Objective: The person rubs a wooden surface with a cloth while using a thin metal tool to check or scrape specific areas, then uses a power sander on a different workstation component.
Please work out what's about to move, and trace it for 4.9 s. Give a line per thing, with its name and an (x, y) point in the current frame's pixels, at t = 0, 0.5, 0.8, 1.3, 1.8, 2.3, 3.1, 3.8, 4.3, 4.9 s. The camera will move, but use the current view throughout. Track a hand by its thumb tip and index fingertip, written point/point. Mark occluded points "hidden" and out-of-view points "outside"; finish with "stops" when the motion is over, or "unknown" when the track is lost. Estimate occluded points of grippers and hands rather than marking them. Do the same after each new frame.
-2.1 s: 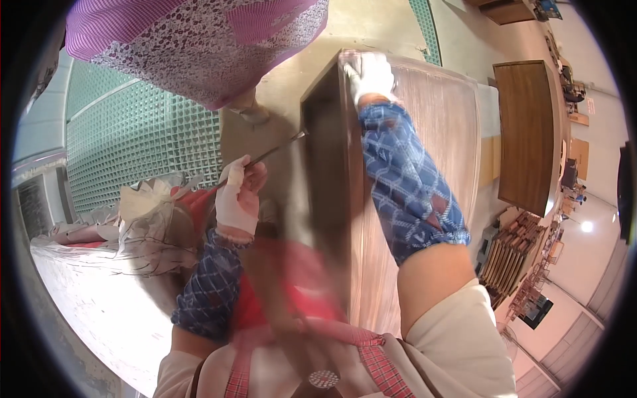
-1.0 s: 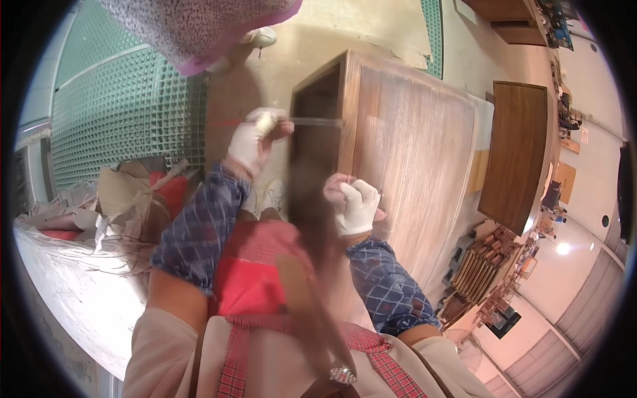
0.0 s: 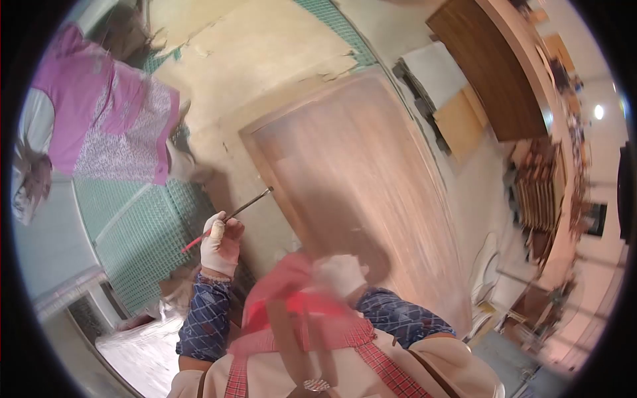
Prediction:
thin red-handled paintbrush: (228, 218) (361, 207) (454, 229) (454, 215) (452, 216) (443, 191) (396, 99) (448, 201) (434, 171) (445, 191)
stained pink wiping cloth: (323, 269) (412, 269) (413, 296) (412, 301) (414, 301) (414, 303) (384, 171) (428, 277) stops
left hand: (217, 224)/(221, 214) (360, 198)/(361, 195) (463, 235)/(455, 230) (464, 220)/(453, 217) (463, 220)/(454, 215) (454, 193)/(446, 188) (406, 89)/(399, 92) (453, 212)/(445, 204) (441, 178)/(434, 173) (451, 201)/(445, 193)
right hand: (323, 274)/(324, 270) (408, 275)/(421, 269) (407, 297)/(422, 296) (403, 303)/(420, 301) (406, 302)/(422, 301) (408, 305)/(424, 302) (382, 179)/(388, 173) (420, 279)/(436, 276) stops

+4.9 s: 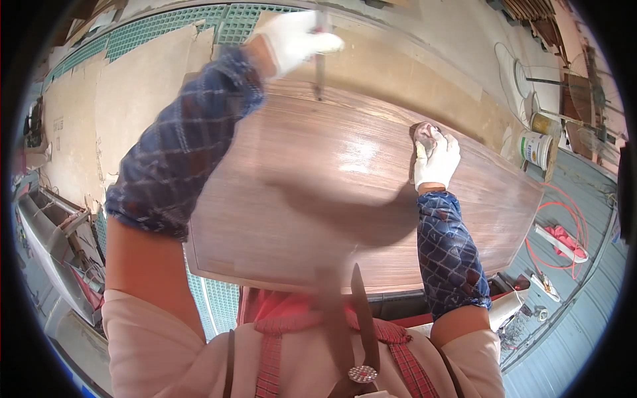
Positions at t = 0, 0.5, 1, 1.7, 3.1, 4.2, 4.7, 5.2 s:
thin red-handled paintbrush: (320, 40) (152, 257) (180, 314) (205, 344) (531, 336) (520, 353) (522, 350) (524, 348)
stained pink wiping cloth: (425, 135) (242, 90) (241, 286) hidden (455, 349) (455, 363) stops
left hand: (337, 43)/(326, 41) (141, 254)/(146, 254) (169, 315)/(175, 314) (195, 355)/(202, 327) (536, 338)/(534, 330) (520, 355)/(518, 353) (510, 345)/(513, 341) (523, 351)/(522, 349)
right hand: (419, 144)/(434, 130) (247, 100)/(243, 81) (247, 289)/(243, 286) (358, 333)/(359, 325) (451, 352)/(456, 348) (454, 363)/(454, 366) stops

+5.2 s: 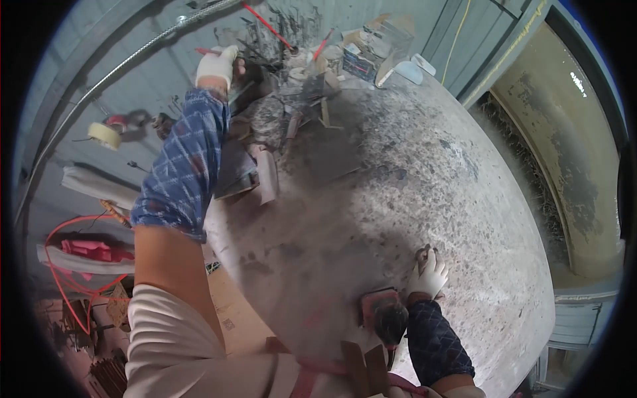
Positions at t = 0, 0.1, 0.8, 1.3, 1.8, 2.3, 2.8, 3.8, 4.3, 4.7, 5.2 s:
thin red-handled paintbrush: (227, 56) (201, 97) outside outside outside hidden hidden outside outside outside outside
stained pink wiping cloth: (424, 257) (424, 254) outside outside outside outside outside outside outside outside outside
left hand: (235, 45)/(237, 52) (205, 81)/(213, 84) outside outside unknown
right hand: (418, 263)/(431, 250) (419, 262)/(434, 249) outside/(315, 391) outside outside outside outside outside outside outside outside

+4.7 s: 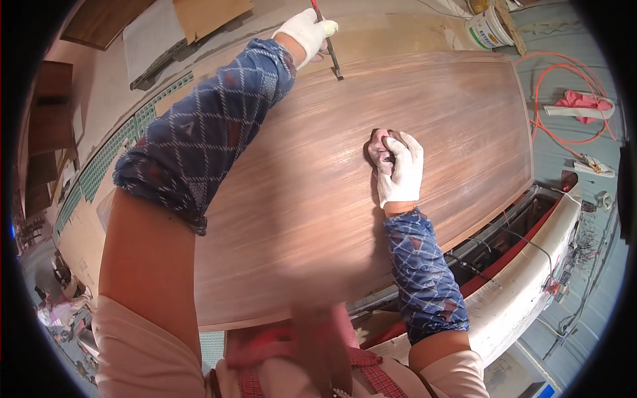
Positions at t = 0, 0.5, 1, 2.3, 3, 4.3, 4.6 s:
thin red-handled paintbrush: (324, 28) (282, 40) (99, 156) (161, 107) (117, 146) (99, 236) (107, 259)
stained pink wiping cloth: (380, 146) (390, 128) (196, 151) (261, 110) (227, 128) (162, 312) (161, 310)
left hand: (337, 26)/(328, 30) (293, 42)/(283, 48) (105, 151)/(108, 152) (167, 110)/(169, 114) (123, 150)/(125, 149) (99, 230)/(103, 230) (111, 254)/(113, 253)
right hand: (385, 153)/(389, 138) (392, 131)/(400, 117) (197, 149)/(202, 147) (264, 111)/(260, 99) (229, 127)/(223, 116) (168, 317)/(160, 311) (167, 317)/(158, 309)

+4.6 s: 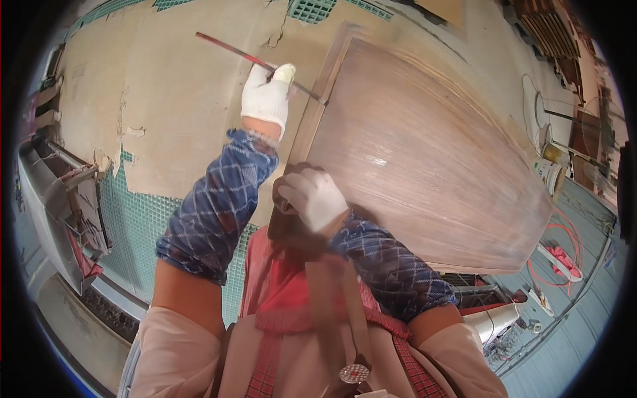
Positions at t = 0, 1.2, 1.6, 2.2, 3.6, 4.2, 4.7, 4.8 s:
thin red-handled paintbrush: (265, 67) (239, 138) (224, 206) (213, 177) (210, 175) (230, 168) (204, 161) (205, 148)
stained pink wiping cloth: (288, 191) (284, 241) (284, 245) (292, 197) (309, 103) (283, 236) (334, 44) (301, 116)
left hand: (289, 70)/(287, 71) (260, 134)/(256, 137) (241, 204)/(240, 203) (226, 170)/(225, 170) (206, 169)/(208, 172) (241, 161)/(242, 167) (200, 152)/(204, 161) (202, 142)/(203, 147)
right hand: (293, 205)/(284, 188) (292, 250)/(285, 240) (292, 248)/(282, 241) (294, 207)/(288, 199) (312, 106)/(309, 92) (295, 237)/(283, 228) (328, 48)/(326, 38) (299, 133)/(291, 125)

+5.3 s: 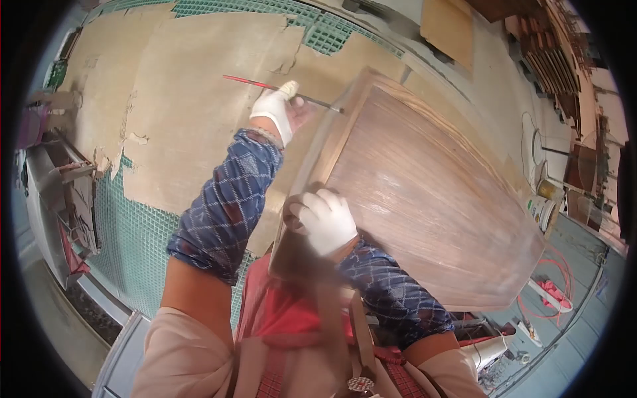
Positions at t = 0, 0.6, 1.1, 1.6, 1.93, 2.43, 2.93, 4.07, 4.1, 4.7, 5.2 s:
thin red-handled paintbrush: (286, 92) (288, 97) (304, 44) (222, 232) (243, 178) (271, 134) (242, 189) (231, 221) (233, 212) (197, 287) (210, 305)
stained pink wiping cloth: (296, 213) (297, 215) (325, 127) (280, 229) (317, 256) (349, 221) (349, 220) (344, 223) (342, 224) (328, 161) hidden
left hand: (291, 81)/(292, 87) (295, 91)/(296, 94) (309, 39)/(314, 43) (218, 216)/(221, 227) (256, 174)/(254, 176) (293, 135)/(289, 137) (268, 190)/(264, 189) (262, 225)/(258, 223) (264, 218)/(259, 216) (199, 279)/(201, 281) (219, 307)/(225, 297)
right hand: (308, 222)/(297, 205) (306, 224)/(298, 205) (332, 139)/(331, 119) (287, 239)/(281, 231) (319, 265)/(317, 256) (354, 231)/(354, 216) (353, 228)/(351, 216) (349, 233)/(345, 221) (349, 234)/(344, 222) (331, 172)/(322, 159) (311, 307)/(309, 303)

